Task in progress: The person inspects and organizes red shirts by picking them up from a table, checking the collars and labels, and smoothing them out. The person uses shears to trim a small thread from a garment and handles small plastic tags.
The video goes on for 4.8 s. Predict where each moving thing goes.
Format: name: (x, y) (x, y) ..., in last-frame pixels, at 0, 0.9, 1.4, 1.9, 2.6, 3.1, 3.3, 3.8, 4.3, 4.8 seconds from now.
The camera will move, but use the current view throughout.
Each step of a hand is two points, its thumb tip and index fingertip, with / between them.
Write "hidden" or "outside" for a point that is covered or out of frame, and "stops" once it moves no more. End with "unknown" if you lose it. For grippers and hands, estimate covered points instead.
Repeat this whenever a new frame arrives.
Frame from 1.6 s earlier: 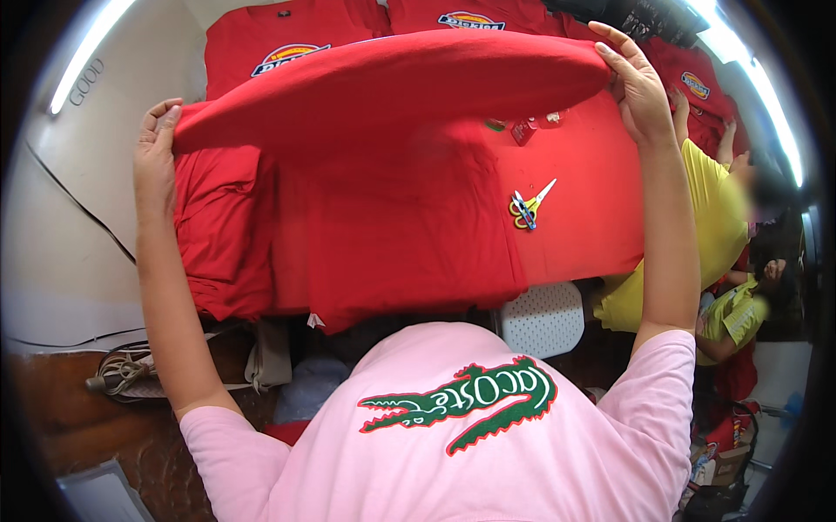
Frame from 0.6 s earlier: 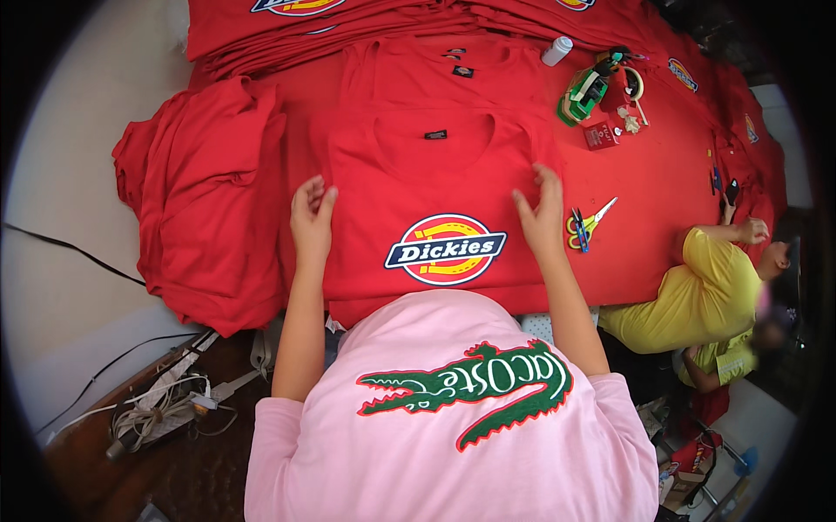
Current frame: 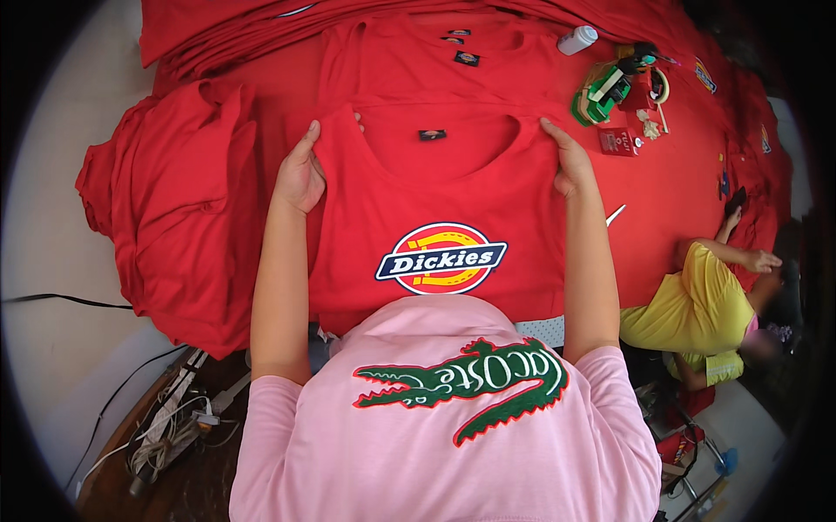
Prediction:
red Dickies tank top: (440, 219) (427, 213) (427, 213) (427, 213) (427, 213) (423, 208) (425, 205) (430, 210) (430, 215) (444, 216)
left hand: (318, 118)/(348, 116) (309, 163)/(307, 149) (387, 198)/(361, 141) (383, 198)/(362, 141) (389, 198)/(362, 140) (371, 186)/(363, 151) (363, 168)/(375, 144) (345, 191)/(344, 190) (339, 197)/(336, 200) (347, 207)/(347, 199)
right hand: (539, 120)/(524, 125) (523, 146)/(529, 139) (388, 174)/(383, 161) (385, 176)/(385, 169) (409, 163)/(411, 162) (388, 173)/(397, 166) (387, 171)/(394, 166) (388, 201)/(391, 199) (383, 210)/(388, 207) (512, 193)/(512, 185)

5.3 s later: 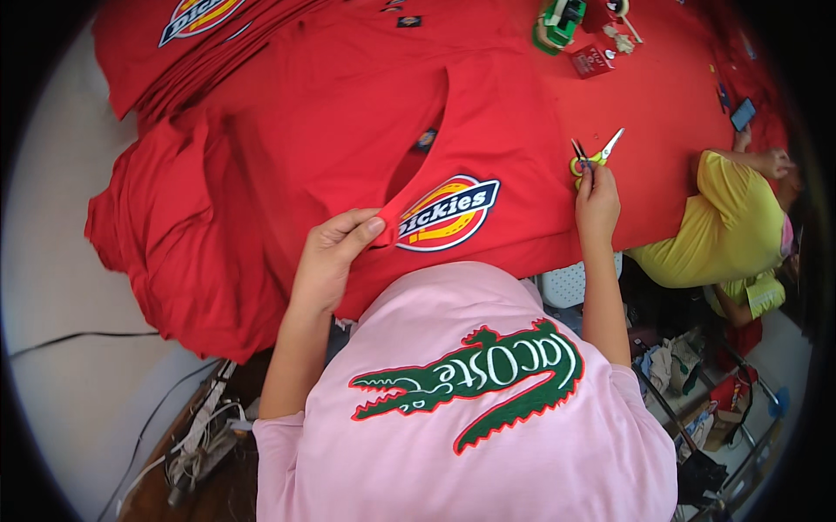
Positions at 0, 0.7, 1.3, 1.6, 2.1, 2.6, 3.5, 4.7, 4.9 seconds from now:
blue thread snips: (583, 159) (446, 257) (444, 261) (440, 261) (438, 262) (436, 259) (436, 257) (425, 261) (431, 257)
left hand: (375, 222)/(384, 212) (390, 262)/(400, 245) (403, 270)/(404, 245) (406, 274)/(406, 244) (405, 264)/(399, 258) (407, 264)/(400, 257) (410, 263)/(403, 256) (401, 263)/(392, 251) (405, 261)/(395, 250)
right hand: (586, 171)/(586, 166) (438, 274)/(436, 253) (434, 277)/(435, 254) (431, 270)/(433, 251) (428, 275)/(432, 254) (424, 273)/(431, 252) (429, 269)/(428, 253) (418, 270)/(420, 251) (420, 265)/(422, 248)

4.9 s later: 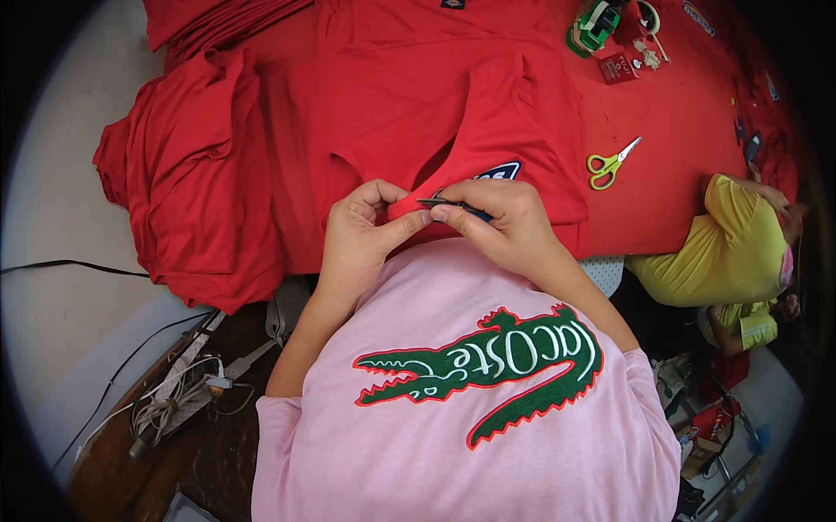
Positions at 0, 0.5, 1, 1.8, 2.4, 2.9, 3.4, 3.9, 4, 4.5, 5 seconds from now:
red Dickies tank top: (460, 159) (460, 161) (462, 156) (459, 156) (461, 150) (454, 162) (461, 156) (462, 161) (460, 162) outside (520, 353)
blue thread snips: (455, 206) (450, 211) (476, 188) (462, 197) (586, 129) (597, 152) stops
left hand: (423, 214)/(414, 202) (419, 216)/(411, 202) (422, 219)/(424, 201) (420, 217)/(422, 192) (321, 101)/(313, 83) (345, 232)/(329, 220) (317, 235)/(308, 223) (331, 248)/(323, 220) (321, 247)/(317, 221) (128, 251)/(106, 242) (257, 385)/(221, 355)
right hand: (439, 217)/(443, 203) (434, 222)/(440, 207) (460, 200)/(460, 197) (448, 204)/(444, 201) (574, 132)/(589, 126) (563, 203)/(574, 187) (593, 199)/(594, 189) (590, 202)/(577, 195) (594, 195)/(581, 186) (739, 150)/(747, 120) (758, 272)/(771, 208)

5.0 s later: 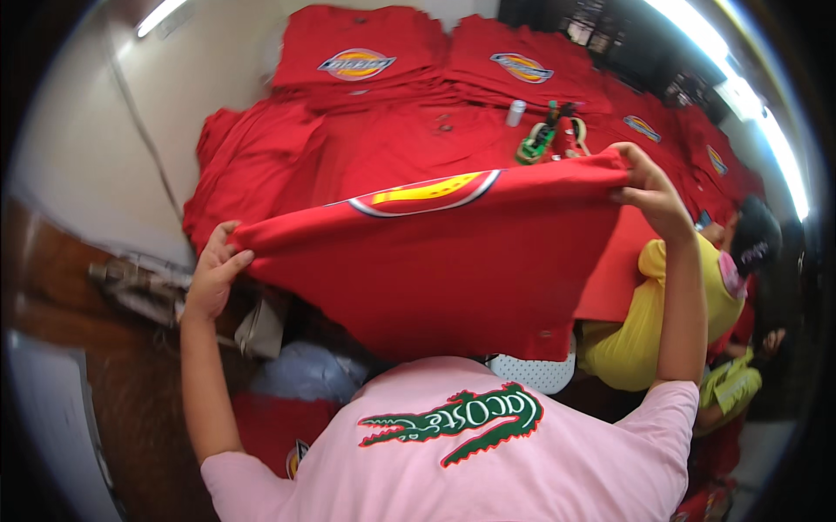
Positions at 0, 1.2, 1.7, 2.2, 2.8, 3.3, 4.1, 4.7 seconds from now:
red Dickies tank top: (431, 254) (292, 470) (283, 455) (283, 455) (283, 455) (283, 455) hidden hidden
red tank top with neck label: (418, 157) (418, 157) (418, 157) (418, 157) (418, 157) (435, 113) (427, 98) (443, 54)
left hand: (248, 255)/(241, 226) outside (322, 521)/(319, 520) (270, 440)/(261, 434) (272, 361)/(256, 358) (342, 224)/(334, 227) (390, 167)/(391, 170) (368, 109)/(371, 116)
right hand: (613, 193)/(602, 152) (326, 407)/(323, 409) (366, 389)/(358, 385) (372, 407)/(365, 399) (516, 262)/(520, 260) (502, 211)/(512, 227) (514, 188)/(521, 195) (524, 135)/(524, 137)

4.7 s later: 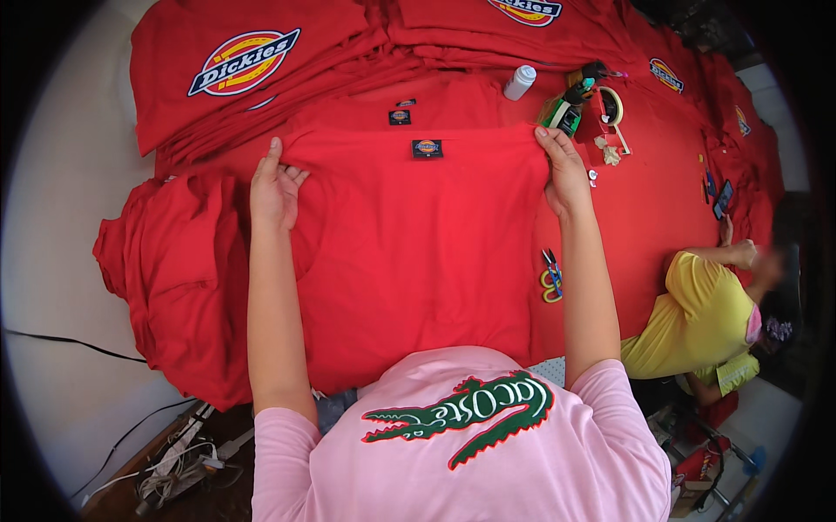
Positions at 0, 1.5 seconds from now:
red tank top with neck label: (418, 248) (419, 306)
left hand: (276, 141)/(285, 145) (327, 343)/(329, 335)
right hand: (541, 132)/(541, 136) (523, 308)/(531, 304)

